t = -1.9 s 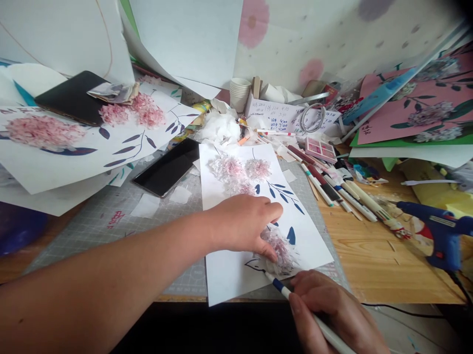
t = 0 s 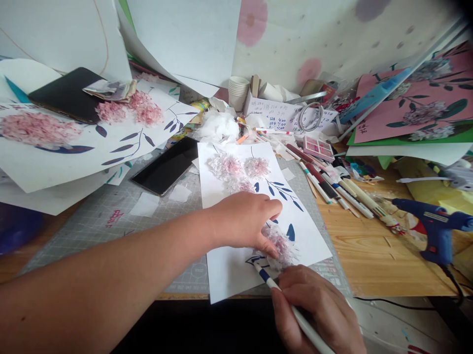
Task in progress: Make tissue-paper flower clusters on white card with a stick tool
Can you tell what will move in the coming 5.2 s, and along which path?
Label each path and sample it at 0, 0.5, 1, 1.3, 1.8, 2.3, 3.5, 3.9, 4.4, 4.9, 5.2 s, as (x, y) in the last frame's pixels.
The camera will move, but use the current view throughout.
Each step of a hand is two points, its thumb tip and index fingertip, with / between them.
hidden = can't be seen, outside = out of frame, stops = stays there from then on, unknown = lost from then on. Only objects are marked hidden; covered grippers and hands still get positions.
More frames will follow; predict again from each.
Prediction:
white marker pen with blue bands: (293, 308) (300, 308) (290, 309) (290, 309) (299, 309) (307, 311) (296, 308) (308, 311) (302, 314) (299, 311) (298, 314)
right hand: (280, 290)/(282, 305) (285, 287)/(287, 302) (279, 290)/(279, 305) (275, 289)/(276, 306) (285, 287)/(288, 305) (292, 284)/(293, 302) (285, 285)/(284, 301) (294, 287)/(294, 305) (291, 289)/(290, 309) (289, 286)/(288, 306) (288, 291)/(287, 312)

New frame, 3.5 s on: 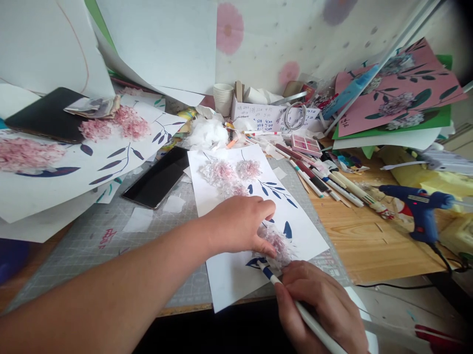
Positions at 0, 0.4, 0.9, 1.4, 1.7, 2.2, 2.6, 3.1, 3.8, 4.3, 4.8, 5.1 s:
white marker pen with blue bands: (299, 307) (310, 308) (305, 313) (302, 310) (301, 313) (293, 314) (296, 313) (299, 314) (309, 317) (318, 311) (310, 314) (314, 314)
right hand: (287, 285)/(287, 302) (295, 286)/(296, 304) (293, 288)/(293, 309) (290, 286)/(291, 306) (290, 291)/(290, 312) (282, 292)/(286, 313) (283, 292)/(286, 313) (289, 292)/(292, 314) (297, 294)/(298, 315) (304, 291)/(303, 310) (297, 294)/(296, 310) (297, 292)/(297, 310)

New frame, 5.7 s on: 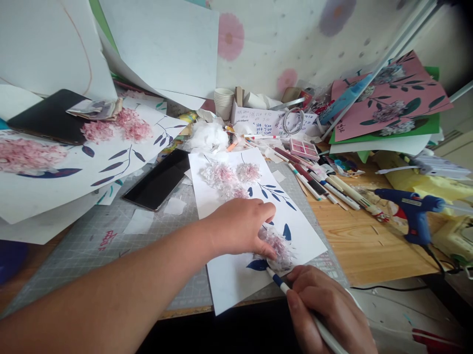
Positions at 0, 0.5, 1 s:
white marker pen with blue bands: (306, 312) (314, 312) (326, 316)
right hand: (294, 293)/(296, 314) (302, 292)/(307, 315) (309, 299)/(318, 324)

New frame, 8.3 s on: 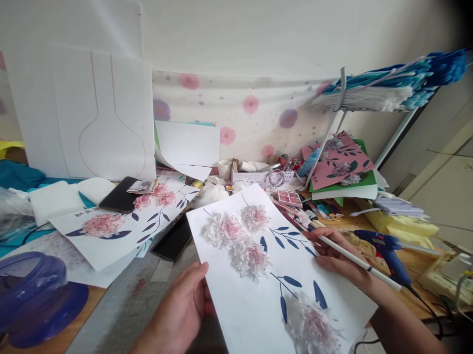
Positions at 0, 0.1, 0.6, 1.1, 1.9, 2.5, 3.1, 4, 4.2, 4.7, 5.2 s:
white card with tissue flowers and blue leaves: (272, 270) (269, 266) (257, 257) (249, 255) (243, 254) stops
white marker pen with blue bands: (352, 259) (347, 251) (335, 242) (323, 232) (299, 269) (301, 270) (303, 269) (303, 269) (310, 273) (307, 270) (305, 271)
left hand: (213, 262)/(219, 257) (219, 261)/(221, 257) (219, 256)/(211, 238) (212, 245)/(204, 228) (209, 251)/(204, 233) (209, 250)/(205, 233) (210, 248)/(202, 231) (209, 255)/(205, 233) stops
right hand: (317, 254)/(316, 236) (316, 249)/(312, 233) (309, 238)/(306, 228) (302, 223)/(297, 218) (277, 260)/(278, 262) (279, 263)/(282, 268) (280, 262)/(282, 267) (283, 262)/(285, 269) (285, 264)/(289, 275) (283, 263)/(285, 268) (282, 264)/(285, 272)

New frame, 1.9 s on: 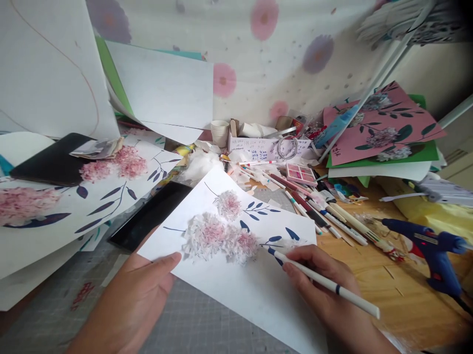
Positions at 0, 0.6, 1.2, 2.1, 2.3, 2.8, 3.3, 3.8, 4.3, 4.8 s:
white marker pen with blue bands: (319, 279) (324, 285) (328, 283) (328, 283) (338, 291) (334, 285) (332, 287) (340, 288) (327, 277) (328, 280)
right hand: (286, 263)/(285, 263) (290, 269)/(292, 274) (291, 268)/(292, 272) (295, 268)/(296, 277) (299, 271)/(303, 286) (295, 268)/(296, 274) (295, 270)/(297, 281) (302, 273)/(307, 288) (294, 265)/(294, 274) (294, 266)/(295, 277)

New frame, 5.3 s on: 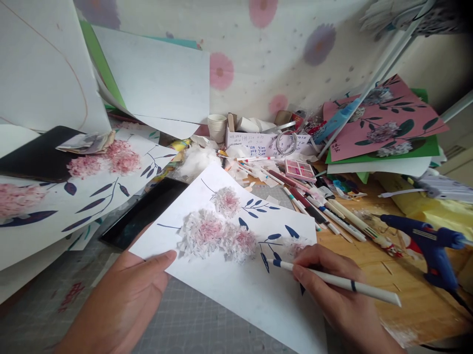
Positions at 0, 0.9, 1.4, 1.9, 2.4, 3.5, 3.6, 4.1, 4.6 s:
white marker pen with blue bands: (332, 279) (331, 280) (327, 275) (325, 276) (338, 285) (336, 282) (339, 285) (334, 280) (335, 278)
right hand: (293, 263)/(295, 275) (294, 264)/(295, 277) (293, 264)/(295, 277) (289, 262)/(289, 270) (301, 271)/(306, 289) (299, 268)/(304, 284) (301, 269)/(305, 288) (298, 265)/(299, 278) (297, 264)/(299, 278)

